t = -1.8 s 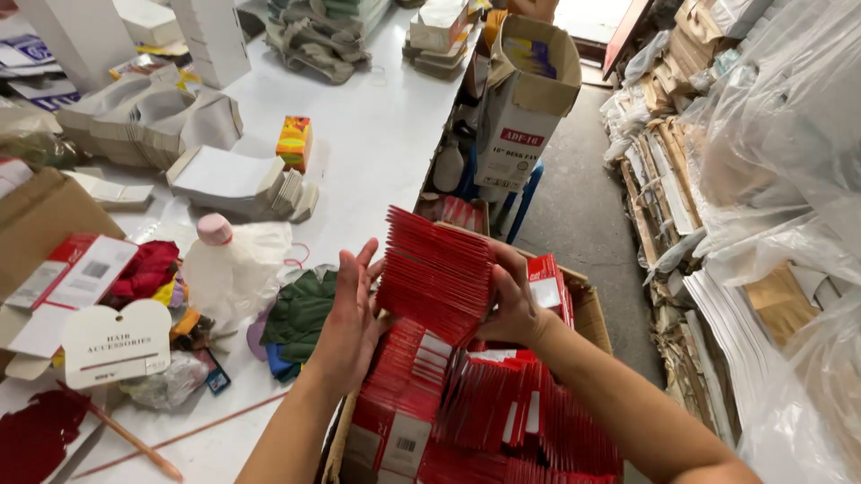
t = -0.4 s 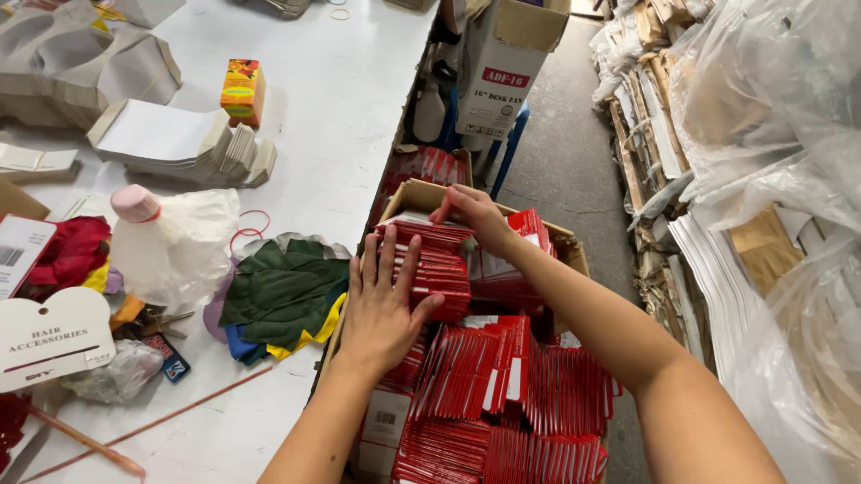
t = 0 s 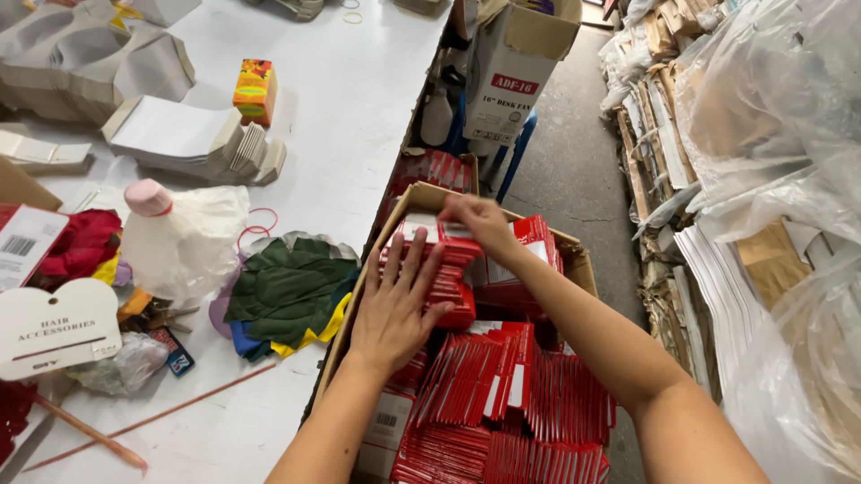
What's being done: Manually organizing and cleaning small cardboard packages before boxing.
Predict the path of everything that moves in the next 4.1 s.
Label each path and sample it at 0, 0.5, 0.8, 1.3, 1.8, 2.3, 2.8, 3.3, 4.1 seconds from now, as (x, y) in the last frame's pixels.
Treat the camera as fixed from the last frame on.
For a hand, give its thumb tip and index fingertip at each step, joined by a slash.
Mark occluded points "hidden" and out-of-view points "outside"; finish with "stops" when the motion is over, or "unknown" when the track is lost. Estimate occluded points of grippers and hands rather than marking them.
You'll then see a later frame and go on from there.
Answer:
stack of red flat cardboard packages: (437, 276) (444, 263) (447, 260) (435, 253) (433, 254) (442, 248) (448, 249) (452, 239) (447, 226)
left hand: (455, 304)/(440, 241) (446, 281)/(435, 228) (451, 292)/(438, 235) (451, 306)/(436, 244) (446, 273)/(407, 213) (449, 272)/(409, 214) (453, 273)/(428, 217) (463, 285)/(436, 223) (440, 291)/(421, 240)
right hand: (455, 200)/(443, 220) (496, 248)/(460, 252) (484, 242)/(445, 257) (506, 238)/(510, 194) (413, 205)/(408, 195) (453, 222)/(442, 207) (461, 185)/(447, 193) (478, 191)/(474, 184) (504, 181)/(494, 168)

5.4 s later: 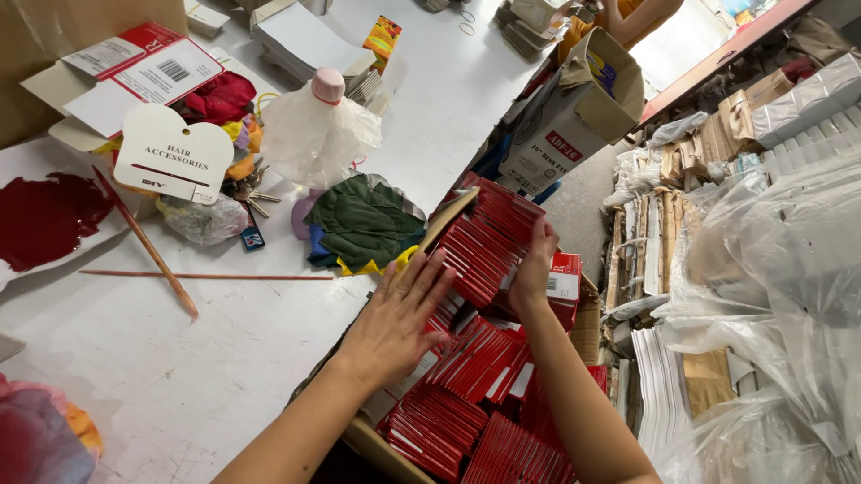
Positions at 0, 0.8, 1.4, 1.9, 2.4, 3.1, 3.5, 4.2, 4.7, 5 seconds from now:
left hand: (453, 339)/(449, 267) (444, 331)/(434, 269) (441, 332)/(434, 272) (403, 347)/(396, 286) outside unknown
right hand: (549, 225)/(530, 222) (563, 221)/(526, 211) (478, 238)/(520, 206) (512, 232)/(522, 199) (103, 469)/(38, 414) unknown

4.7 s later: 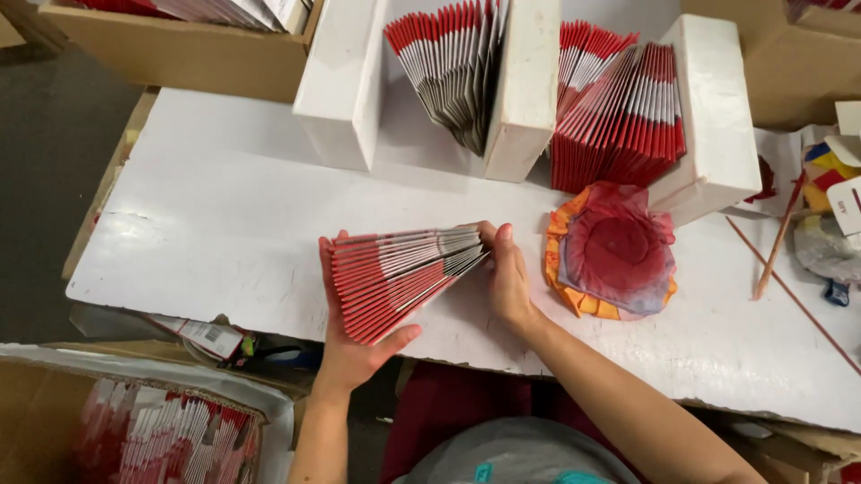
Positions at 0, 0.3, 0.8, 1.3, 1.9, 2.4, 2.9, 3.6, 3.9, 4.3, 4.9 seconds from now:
fanned stack of red and white flat packages: (397, 276) (417, 286) (463, 316) (545, 375) (534, 395) (546, 403) (545, 394) (550, 428) (547, 402) (544, 434) (543, 429)
red-stained pink and orange cloth: (612, 250) (612, 250) (612, 250) (597, 263) (558, 320) (558, 332) (570, 304) (532, 345) (575, 280) (518, 341) (524, 342)
left hand: (418, 329)/(320, 247) (429, 336)/(365, 257) (445, 360)/(451, 249) (497, 338)/(586, 313) (499, 263)/(539, 299) (496, 255)/(569, 313) (506, 267)/(555, 297) (512, 261)/(577, 316) (516, 269)/(556, 301) (527, 307)/(558, 312) (510, 307)/(549, 305)
right hand: (507, 235)/(450, 245) (540, 269)/(481, 263) (481, 394)/(522, 314) (649, 258)/(656, 258) (580, 310)/(577, 304) (574, 318)/(565, 303) (562, 298)/(558, 296) (529, 325)/(527, 300) (563, 265)/(548, 272) (512, 335)/(512, 299) (503, 312)/(513, 298)

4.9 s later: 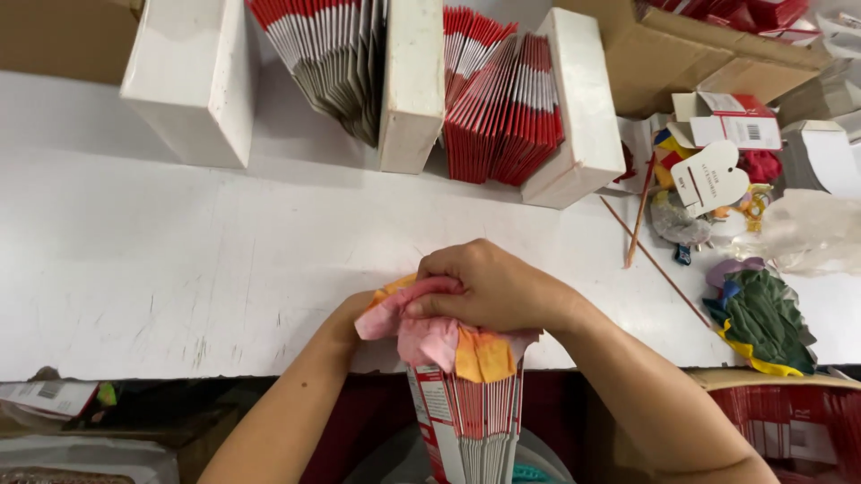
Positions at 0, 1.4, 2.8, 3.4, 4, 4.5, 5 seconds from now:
fanned stack of red and white flat packages: (468, 410) (457, 379) (473, 348) (479, 334) (407, 295) (423, 270) (423, 268)
red-stained pink and orange cloth: (441, 329) (537, 295) (559, 258) (606, 285) (549, 259) (497, 291) (495, 286)
left hand: (425, 292)/(462, 284) (448, 293)/(471, 280) (413, 241)/(448, 211) (481, 398)/(424, 241) (415, 326)/(415, 235) (435, 303)/(423, 229) (419, 292)/(421, 243)
right hand: (418, 302)/(427, 285) (553, 246)/(521, 242) (556, 309)/(603, 218) (483, 381)/(548, 246) (570, 258)/(570, 249) (458, 312)/(467, 273) (458, 299)/(458, 279)

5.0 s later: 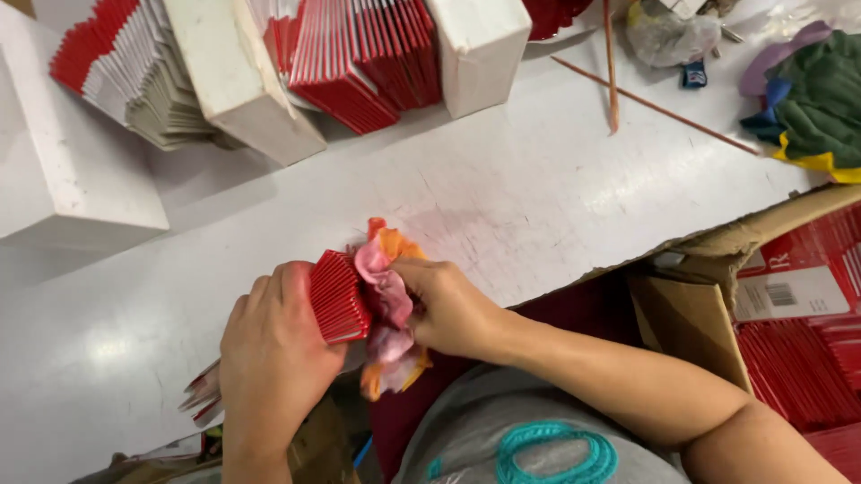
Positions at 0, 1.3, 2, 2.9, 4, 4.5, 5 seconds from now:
fanned stack of red and white flat packages: (332, 304) (325, 302) (301, 385) (358, 343) (239, 394) (346, 320) (354, 331)
red-stained pink and orange cloth: (387, 307) (365, 254) (320, 290) (336, 306) (308, 321) (333, 237) (280, 255)
left hand: (343, 326)/(313, 284) (344, 324)/(309, 273) (339, 365)/(272, 329) (386, 343)/(344, 320) (362, 332)/(334, 316) (384, 361)/(328, 313) (387, 364)/(331, 308)
right hand: (391, 313)/(381, 294) (373, 279)/(357, 261) (347, 338)/(323, 307) (398, 336)/(392, 316) (387, 321)/(376, 312) (393, 254)/(386, 253) (345, 269)/(347, 260)

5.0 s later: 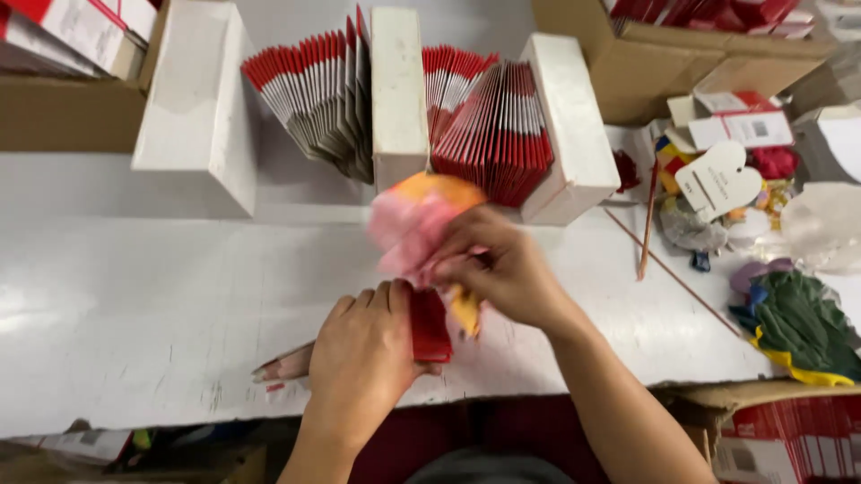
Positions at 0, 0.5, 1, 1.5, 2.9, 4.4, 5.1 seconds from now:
fanned stack of red and white flat packages: (420, 329) (419, 341) (415, 312) (414, 323) (419, 306) (419, 327) (318, 378)
red-stained pink and orange cloth: (424, 235) (436, 281) (469, 291) (490, 270) (469, 306) (433, 289) (418, 342)
left hand: (435, 370)/(411, 301) (431, 371)/(408, 308) (414, 343)/(398, 300) (425, 356)/(397, 299) (398, 327)/(401, 290) (443, 368)/(405, 293) (374, 360)/(344, 325)
right hand: (437, 272)/(441, 265) (450, 279)/(455, 274) (484, 328)/(487, 318) (502, 296)/(506, 278) (481, 324)/(485, 308) (446, 280)/(445, 275) (411, 392)/(421, 377)

